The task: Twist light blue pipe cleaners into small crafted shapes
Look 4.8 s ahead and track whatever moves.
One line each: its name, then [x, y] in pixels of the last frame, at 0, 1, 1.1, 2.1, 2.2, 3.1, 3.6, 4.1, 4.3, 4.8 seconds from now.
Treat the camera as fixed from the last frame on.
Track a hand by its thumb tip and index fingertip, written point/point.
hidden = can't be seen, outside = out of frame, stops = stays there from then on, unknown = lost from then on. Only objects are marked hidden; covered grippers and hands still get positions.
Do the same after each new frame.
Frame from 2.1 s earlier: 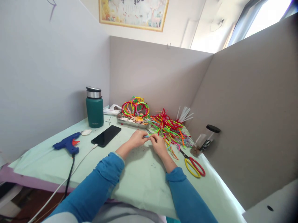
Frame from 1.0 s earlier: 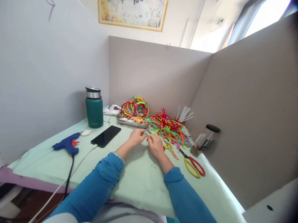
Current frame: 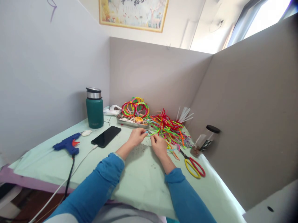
light blue pipe cleaner: [148, 133] [148, 134] [149, 135] [148, 136] [148, 136] [147, 137] stops
left hand: [147, 134]/[146, 134] [148, 135]/[149, 136] [148, 136]/[148, 136] [147, 136]/[146, 137] [147, 136]/[146, 137] [145, 137]/[146, 137] [145, 137]/[146, 138] [145, 137]/[147, 138] [144, 138]/[146, 139] [145, 141]/[146, 141]
right hand: [152, 137]/[150, 139] [150, 138]/[147, 139] [149, 138]/[147, 139] [149, 139]/[148, 142] [149, 139]/[148, 142] [147, 140]/[146, 142] [147, 142]/[146, 144] [148, 141]/[146, 142] stops

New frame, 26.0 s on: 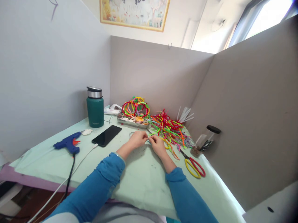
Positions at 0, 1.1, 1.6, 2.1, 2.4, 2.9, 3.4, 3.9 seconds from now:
right hand: [150, 138]/[148, 140] [148, 140]/[146, 142] [147, 142]/[146, 144] [148, 142]/[147, 144] [149, 139]/[148, 142] [151, 137]/[150, 139] [151, 137]/[149, 139] [148, 139]/[145, 134]

